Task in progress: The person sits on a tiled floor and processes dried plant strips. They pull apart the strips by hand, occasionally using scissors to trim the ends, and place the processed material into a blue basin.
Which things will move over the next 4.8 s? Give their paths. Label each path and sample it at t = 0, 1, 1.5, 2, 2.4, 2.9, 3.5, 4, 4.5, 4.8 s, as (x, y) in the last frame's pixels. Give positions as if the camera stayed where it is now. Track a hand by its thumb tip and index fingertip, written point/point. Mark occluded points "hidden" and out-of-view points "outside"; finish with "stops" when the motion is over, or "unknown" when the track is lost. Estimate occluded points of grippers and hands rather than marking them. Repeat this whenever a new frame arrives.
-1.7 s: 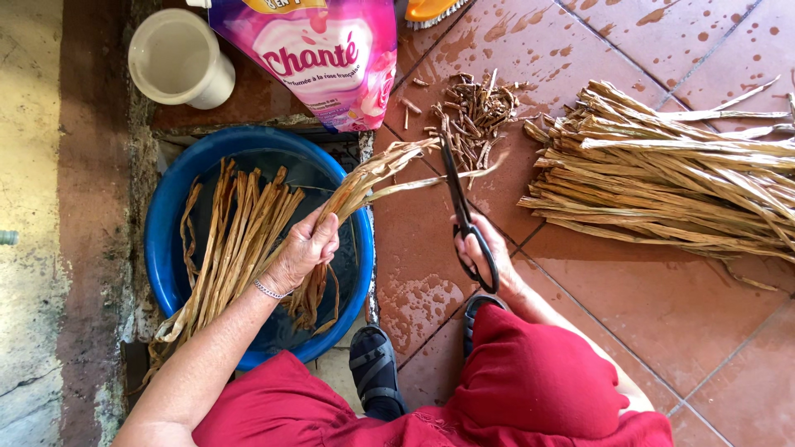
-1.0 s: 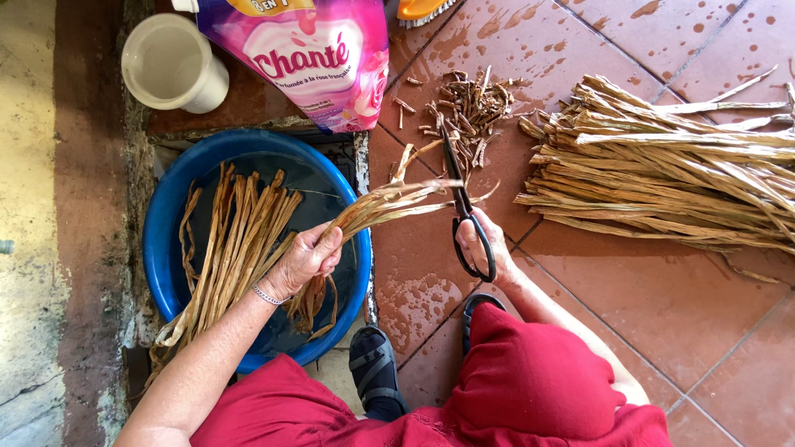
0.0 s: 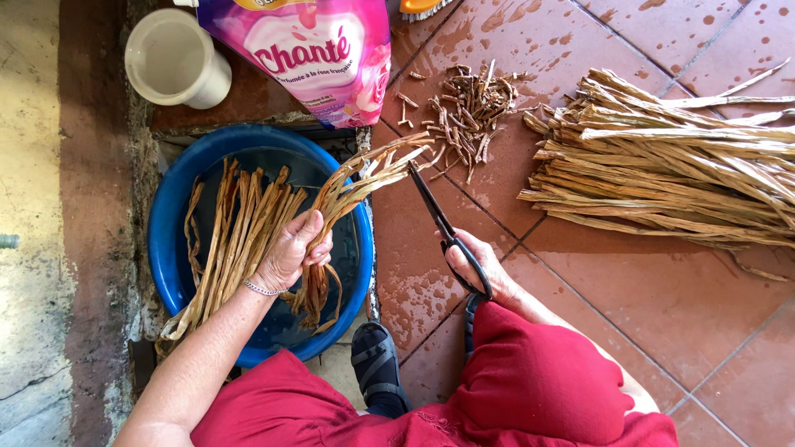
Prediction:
black-handled scissors: (448, 235) (450, 233) (452, 232) (460, 235) (455, 237) (456, 227) (467, 231) (466, 218) (469, 215) (438, 221)
bunch of dried plant strips with ragged ends: (316, 227) (324, 230) (334, 233) (305, 223) (306, 226) (312, 226) (297, 223) (298, 224) (294, 223) (299, 229)
left hand: (316, 214)/(334, 229) (334, 220)/(351, 226) (348, 222)/(364, 230) (312, 208)/(312, 230) (314, 218)/(321, 231) (318, 218)/(330, 228) (301, 210)/(309, 227) (301, 212)/(313, 228) (292, 205)/(324, 210) (296, 210)/(330, 218)
right hand: (449, 249)/(439, 234) (445, 255)/(448, 220) (446, 244)/(445, 229) (460, 254)/(456, 229) (462, 247)/(443, 237) (461, 234)/(441, 233) (467, 251)/(456, 231) (474, 225)/(452, 221) (472, 223)/(454, 229) (451, 216)/(427, 226)

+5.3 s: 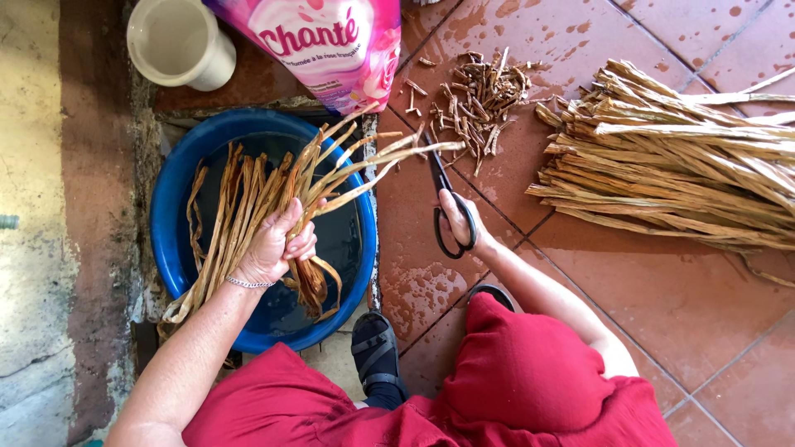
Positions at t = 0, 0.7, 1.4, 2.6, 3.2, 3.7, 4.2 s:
black-handled scissors: (445, 192) (395, 248) (268, 182) stops
bunch of dried plant strips with ragged ends: (296, 220) (299, 216) (380, 212) outside outside hidden hidden
left hand: (292, 200)/(326, 208) (307, 198)/(315, 221) (395, 229)/(387, 212) (364, 237)/(368, 215) (374, 242)/(379, 229) (310, 215)/(312, 205) (338, 228)/(330, 214)
right hand: (443, 195)/(436, 209) (420, 258)/(406, 234) (359, 266)/(358, 239) outside (713, 233)/(725, 239) (656, 234)/(675, 242) (419, 209)/(426, 199)

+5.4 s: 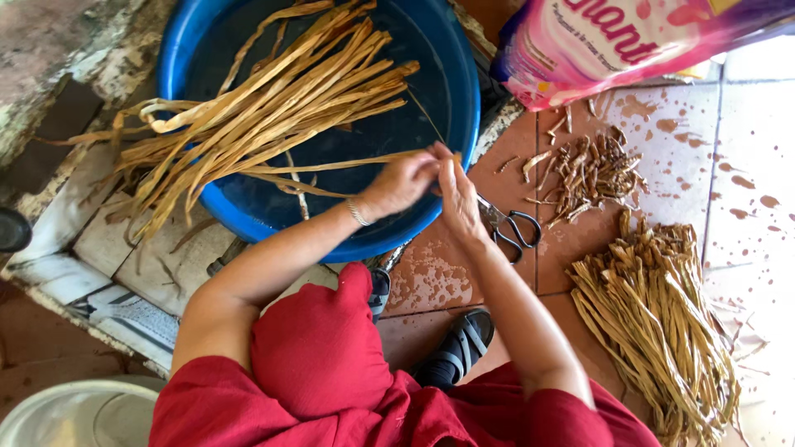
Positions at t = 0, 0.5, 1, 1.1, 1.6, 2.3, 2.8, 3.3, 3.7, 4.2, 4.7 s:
bunch of long straight tan plant strips: (348, 163) (423, 183) (494, 175) (520, 181) (451, 197) (369, 211) (391, 199) (426, 190) (452, 161) (542, 160) (403, 204)
left hand: (437, 166)/(440, 165) (463, 174)/(457, 179) (450, 192)/(437, 195) (437, 201)/(424, 205) (308, 186)/(305, 182) (377, 179)/(374, 179) (392, 180)/(395, 178) (440, 166)/(433, 171) (440, 171)/(429, 173) (366, 194)/(365, 199) (335, 145)/(337, 127)
right hand: (448, 160)/(436, 145) (532, 130)/(510, 137) (673, 123)/(663, 121) (714, 132)/(700, 130) (540, 121)/(531, 125) (415, 158)/(404, 156) (439, 134)/(430, 127) (504, 122)/(489, 129) (607, 97)/(598, 96) (739, 117)/(733, 114) (463, 150)/(460, 147)

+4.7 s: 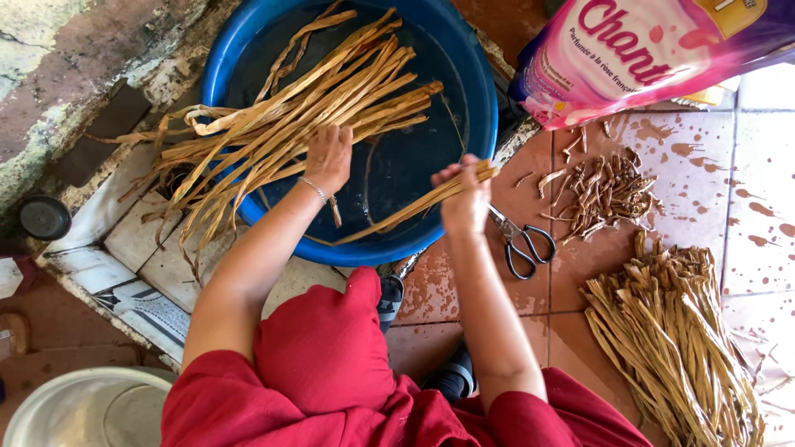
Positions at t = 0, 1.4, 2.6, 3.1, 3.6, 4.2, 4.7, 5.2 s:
bunch of long straight tan plant strips: (410, 211) (431, 201) (553, 163) (541, 156) (437, 187) (394, 217) (409, 205) (413, 199)
left hand: (345, 152)/(347, 134) (451, 178)/(442, 186) (398, 196)/(388, 208) (327, 175)/(323, 189) (333, 173)/(335, 173) (387, 170)/(391, 162) (405, 173)/(406, 174) (433, 160)/(433, 159)
right hand: (470, 161)/(467, 158) (500, 139)/(487, 144) (765, 125)/(749, 116) (788, 127)/(773, 127) (493, 139)/(496, 135) (427, 172)/(429, 167) (444, 146)/(437, 145) (444, 147)/(435, 149)

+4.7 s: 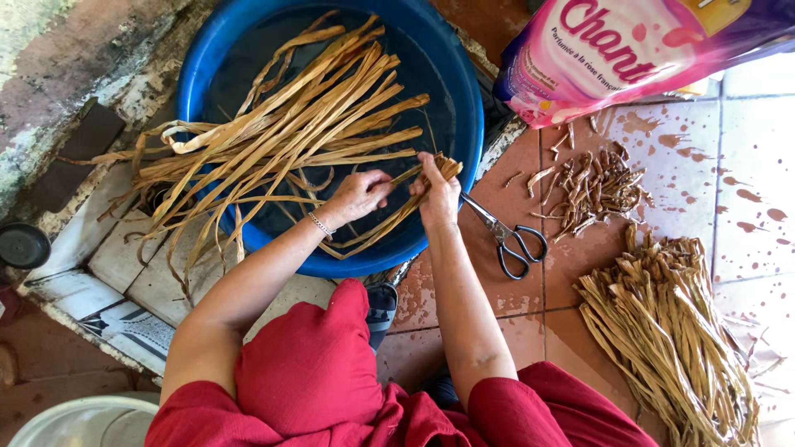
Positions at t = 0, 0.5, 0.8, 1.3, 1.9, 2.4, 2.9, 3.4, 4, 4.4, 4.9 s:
bunch of long straight tan plant strips: (397, 216) (401, 212) (425, 182) (488, 147) (397, 223) (373, 231) (378, 225) (429, 191) (462, 166) (508, 156) (463, 185)
left hand: (392, 184)/(394, 184) (420, 172)/(420, 170) (413, 187)/(406, 189) (349, 185)/(341, 198) (345, 168)/(357, 162) (320, 211)/(319, 209) (387, 171)/(384, 176) (427, 180)/(422, 180) (417, 188)/(410, 188) (395, 197)/(387, 197) (313, 197)/(313, 194)
right hand: (431, 155)/(423, 154) (431, 157)/(421, 159) (494, 128)/(481, 134) (632, 113)/(628, 111) (460, 147)/(446, 161) (405, 192)/(410, 180) (400, 168)/(396, 159) (467, 150)/(458, 149) (575, 116)/(566, 113) (644, 114)/(638, 113) (553, 130)/(539, 134)

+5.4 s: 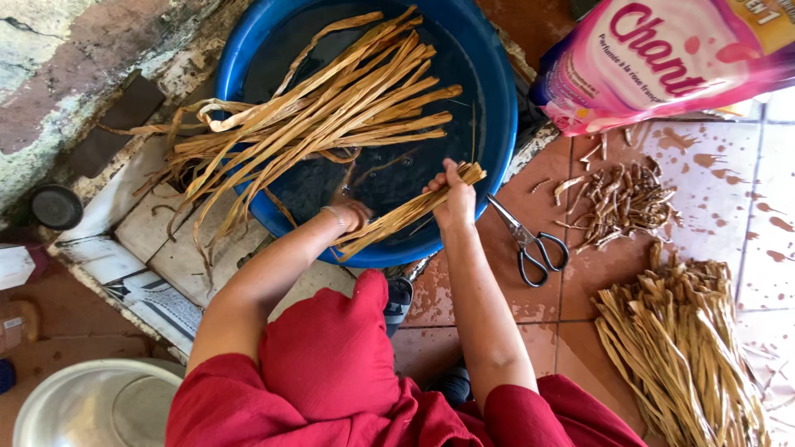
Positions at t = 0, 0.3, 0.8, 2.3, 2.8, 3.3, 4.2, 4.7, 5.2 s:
bunch of long straight tan plant strips: (406, 214) (390, 231) (397, 229) (557, 146) (450, 207) (426, 222) (440, 201) (471, 188) (531, 168)
left hand: (381, 220)/(382, 212) (368, 201)/(357, 200) (405, 168)/(407, 162) (395, 173)/(389, 172) (372, 128)/(377, 126) (395, 155)/(390, 146) (456, 175)/(444, 175) (465, 181)/(461, 179) (440, 209)/(434, 205)
right hand: (453, 163)/(446, 161) (421, 182)/(422, 182) (431, 167)/(430, 172) (725, 117)/(716, 114) (527, 149)/(522, 158) (472, 162)/(466, 159) (470, 160)/(455, 144) (528, 151)/(515, 155) (684, 124)/(676, 120)

